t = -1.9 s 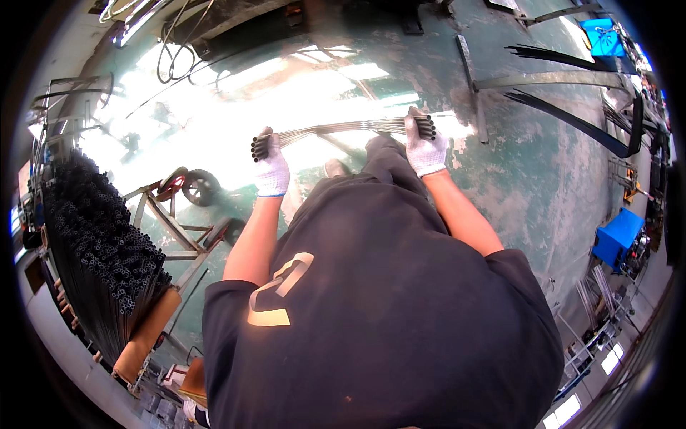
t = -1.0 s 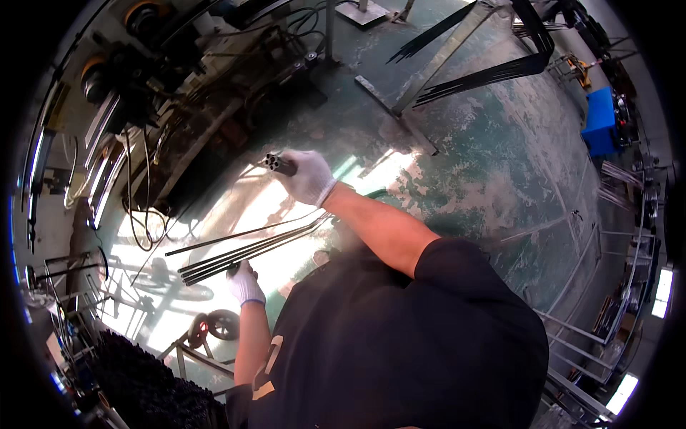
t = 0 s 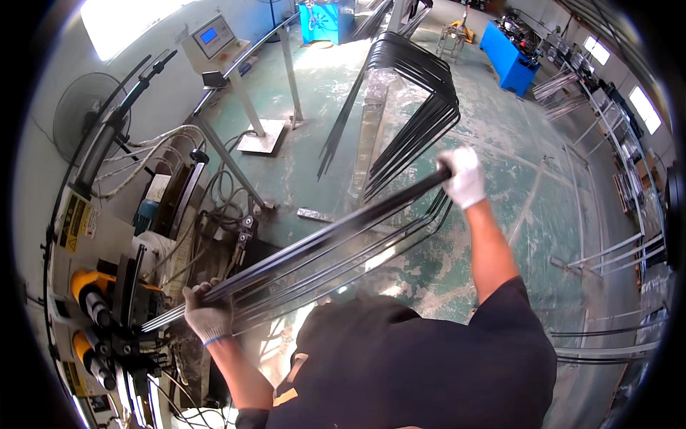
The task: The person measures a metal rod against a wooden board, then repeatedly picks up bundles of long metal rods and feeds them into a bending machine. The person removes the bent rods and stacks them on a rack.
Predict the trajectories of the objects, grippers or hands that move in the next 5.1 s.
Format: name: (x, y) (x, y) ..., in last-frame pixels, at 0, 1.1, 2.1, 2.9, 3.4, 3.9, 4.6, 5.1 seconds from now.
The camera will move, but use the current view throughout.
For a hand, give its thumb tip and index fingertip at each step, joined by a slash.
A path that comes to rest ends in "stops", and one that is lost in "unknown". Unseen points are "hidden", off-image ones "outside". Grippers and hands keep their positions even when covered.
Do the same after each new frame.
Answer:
bundle of U-shaped black metal rods: (375, 214) (371, 59) hidden hidden hidden hidden hidden hidden
left hand: (186, 287)/(200, 290) (268, 301)/(273, 304) outside outside outside outside outside outside
right hand: (444, 165)/(440, 160) (380, 55)/(377, 48) outside unknown

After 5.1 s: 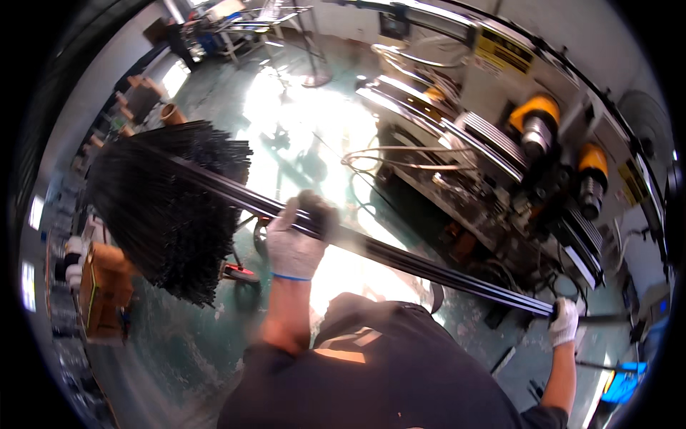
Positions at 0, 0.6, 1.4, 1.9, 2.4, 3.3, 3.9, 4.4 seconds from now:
bundle of long black metal rods: (359, 242) (458, 244) (511, 199) (524, 205) (530, 201) (493, 181) (458, 129) (429, 112)
left hand: (291, 199)/(305, 194) (385, 100)/(397, 102) (379, 71)/(384, 75) (414, 91)/(420, 95) (430, 94)/(434, 98) (443, 98)/(448, 104) (326, 64)/(341, 65) (299, 52)/(307, 55)
right hand: (554, 315)/(558, 308) (572, 337)/(573, 334) (560, 220)/(562, 217) (543, 200)/(546, 198) (545, 194)/(549, 200) (547, 221)/(550, 221) (478, 257)/(476, 262) (451, 245)/(447, 248)

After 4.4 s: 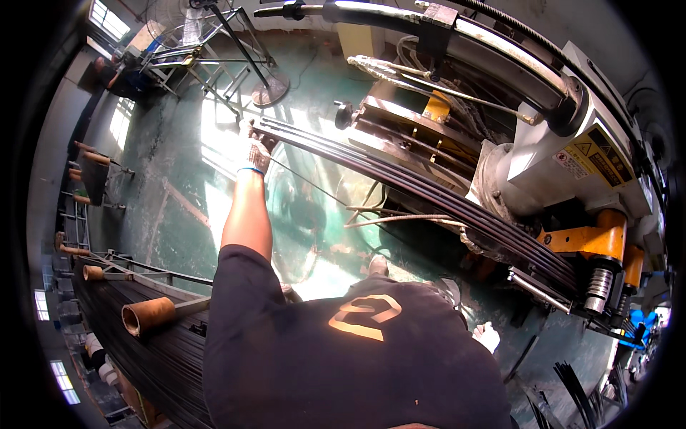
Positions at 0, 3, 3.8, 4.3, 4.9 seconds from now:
bundle of long black metal rods: (477, 218) (523, 225) (564, 239) (562, 247) (570, 253)
left hand: (240, 123)/(253, 120) (411, 238)/(418, 234) (478, 99)/(468, 83) unknown
right hand: (488, 319)/(485, 326) (493, 344)/(489, 346) (601, 287)/(604, 280) (599, 269)/(597, 263) (598, 271)/(601, 267)

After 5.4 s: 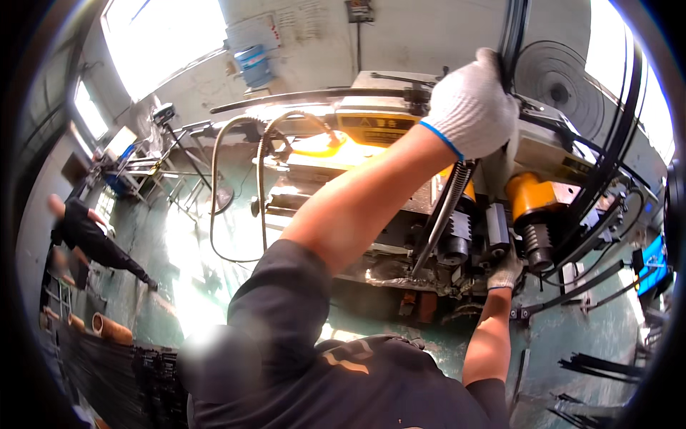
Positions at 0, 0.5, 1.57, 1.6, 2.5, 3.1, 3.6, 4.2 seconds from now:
bundle of long black metal rods: (497, 249) (512, 255) (505, 256) (505, 257) (496, 258) (510, 317) (546, 413) hidden
left hand: (504, 94)/(484, 74) (521, 104)/(496, 72) (492, 100)/(479, 88) (491, 97)/(479, 87) (489, 117)/(467, 117) (401, 224)/(390, 195) (354, 340)/(353, 339) (436, 414)/(442, 414)
right hand: (494, 254)/(508, 233) (516, 249)/(511, 242) (504, 243)/(501, 239) (505, 245)/(503, 240) (503, 248)/(499, 243) (541, 305)/(528, 306) (562, 411)/(560, 407) unknown

